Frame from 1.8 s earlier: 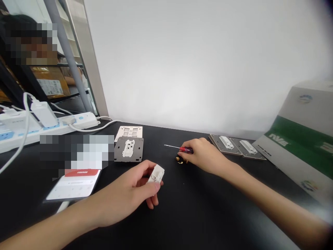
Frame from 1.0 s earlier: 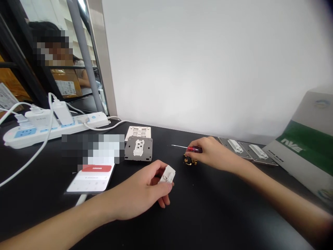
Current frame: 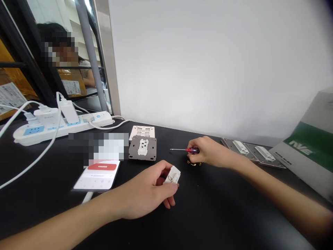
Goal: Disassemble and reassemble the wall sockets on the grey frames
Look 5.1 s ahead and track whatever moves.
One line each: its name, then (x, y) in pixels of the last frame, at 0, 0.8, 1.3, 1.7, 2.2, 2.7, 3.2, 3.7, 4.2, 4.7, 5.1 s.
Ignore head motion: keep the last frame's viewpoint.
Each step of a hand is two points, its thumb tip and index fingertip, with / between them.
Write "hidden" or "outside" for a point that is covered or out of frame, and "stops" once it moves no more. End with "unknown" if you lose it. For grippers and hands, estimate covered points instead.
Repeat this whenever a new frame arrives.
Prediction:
white socket module: (173, 176) (175, 180) (176, 182) (177, 184) (176, 181) (176, 178) (176, 180) (175, 179) (178, 180) (177, 177) (178, 181)
red-handled screwdriver: (189, 150) (201, 169) (196, 177) (194, 182) (196, 182) (195, 188) (195, 191) (193, 177) (198, 176) (202, 172) (191, 180)
small brass terminal: (190, 161) (188, 172) hidden hidden hidden hidden hidden (180, 173) (184, 172) hidden hidden
left hand: (180, 184)/(179, 184) (183, 185)/(182, 183) (183, 189)/(185, 181) (184, 191)/(184, 185) (183, 186)/(186, 176) (183, 184)/(188, 175) (179, 186)/(189, 176) (184, 177)/(184, 174) (187, 178)/(185, 175) (184, 174)/(181, 174) (186, 177)/(180, 184)
right hand: (193, 158)/(194, 158) (190, 172)/(192, 178) (188, 179)/(185, 180) (194, 181)/(187, 182) (192, 182)/(188, 182) (193, 185)/(188, 181) (197, 191)/(185, 184) (188, 180)/(180, 177) (193, 177)/(183, 172) (192, 172)/(187, 184) (185, 180)/(179, 187)

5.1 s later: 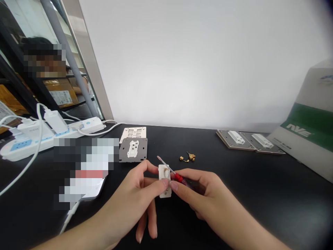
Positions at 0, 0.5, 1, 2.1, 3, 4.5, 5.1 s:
white socket module: (164, 181) (171, 186) (166, 175) (171, 185) (160, 197) (157, 186) (154, 185)
red-handled screwdriver: (178, 178) (180, 172) (191, 166) (186, 170) (186, 169) (185, 197) (180, 191)
small brass terminal: hidden hidden (160, 164) (162, 184) hidden hidden hidden
left hand: (172, 175)/(167, 183) (169, 168)/(166, 190) (161, 160)/(157, 183) (163, 164)/(177, 179) (166, 164)/(171, 200) (162, 162)/(166, 185) (153, 165)/(160, 185)
right hand: (170, 179)/(166, 186) (170, 174)/(170, 185) (170, 174)/(181, 180) (176, 174)/(171, 180) (177, 178)/(179, 175) (183, 204)/(188, 225) (180, 197)/(181, 207)

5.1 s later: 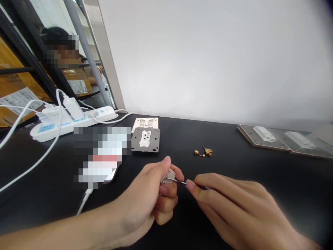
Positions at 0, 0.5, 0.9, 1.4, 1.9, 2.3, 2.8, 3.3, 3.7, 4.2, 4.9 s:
white socket module: (168, 177) (167, 176) (164, 175) (163, 176) (165, 177) (166, 180) (165, 188) (164, 198) (162, 198) (165, 199) (165, 204)
red-handled screwdriver: (198, 186) (193, 183) (199, 175) (208, 164) (185, 181) (186, 180) (188, 175) (183, 176) (187, 183) (190, 180) (187, 181)
small brass terminal: hidden hidden (160, 186) (165, 183) (168, 181) (171, 181) (174, 181) (171, 194) hidden hidden hidden
left hand: (167, 156)/(176, 177) (168, 152)/(182, 177) (165, 151)/(178, 172) (160, 148)/(177, 164) (160, 148)/(176, 164) (167, 157)/(183, 167) (170, 153)/(177, 190) (159, 146)/(190, 212) (164, 146)/(167, 199) (160, 146)/(172, 207) (159, 150)/(184, 222)
right hand: (198, 192)/(198, 203) (201, 190)/(195, 193) unknown

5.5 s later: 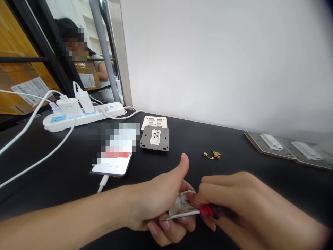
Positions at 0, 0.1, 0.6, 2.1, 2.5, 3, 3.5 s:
white socket module: (182, 206) (183, 207) (185, 200) (188, 194) (184, 190) (179, 175) (186, 177)
red-handled screwdriver: (206, 210) (207, 202) (212, 194) (205, 171) (209, 169) (217, 179) (206, 175)
small brass terminal: hidden hidden hidden hidden (188, 183) (179, 164) (183, 166)
left hand: (182, 149)/(199, 219) (183, 150)/(209, 228) (181, 149)/(196, 203) (198, 156)/(205, 204) (182, 160)/(207, 194) (176, 150)/(193, 164) (180, 152)/(197, 163)
right hand: (213, 209)/(209, 226) (211, 207)/(207, 222) (202, 196)/(207, 212) (201, 182)/(197, 190) (192, 178)/(194, 184) (197, 176)/(216, 206) (189, 177)/(193, 191)

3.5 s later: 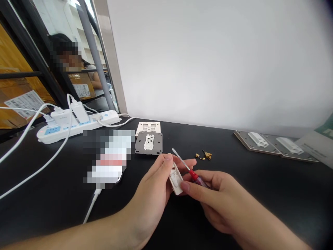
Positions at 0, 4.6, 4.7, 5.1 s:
white socket module: (176, 178) (182, 196) (182, 196) (178, 188)
red-handled screwdriver: (194, 175) (210, 195) (210, 195) (204, 191)
left hand: (170, 155)/(185, 164) (191, 171)/(193, 194) (191, 171)/(193, 195) (184, 158)/(188, 184)
right hand: (178, 178)/(183, 191) (214, 196)/(220, 206) (213, 198)/(219, 208) (205, 197)/(206, 207)

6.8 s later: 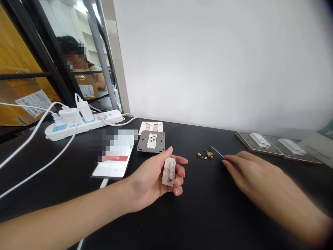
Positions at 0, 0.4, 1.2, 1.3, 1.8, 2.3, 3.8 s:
white socket module: (169, 172) (169, 171) (170, 171) (170, 171) (170, 168) (171, 169) (182, 194)
left hand: (171, 148)/(188, 162) (170, 147)/(188, 163) (169, 149)/(180, 159) (170, 151)/(182, 159) (169, 151)/(182, 156) (169, 150)/(184, 156) (174, 150)/(207, 185)
right hand: (225, 162)/(227, 166) (229, 159)/(225, 149) (183, 176)/(176, 182) (183, 176)/(177, 182) (183, 173)/(177, 172) (184, 176)/(180, 174) (197, 191)/(191, 197)

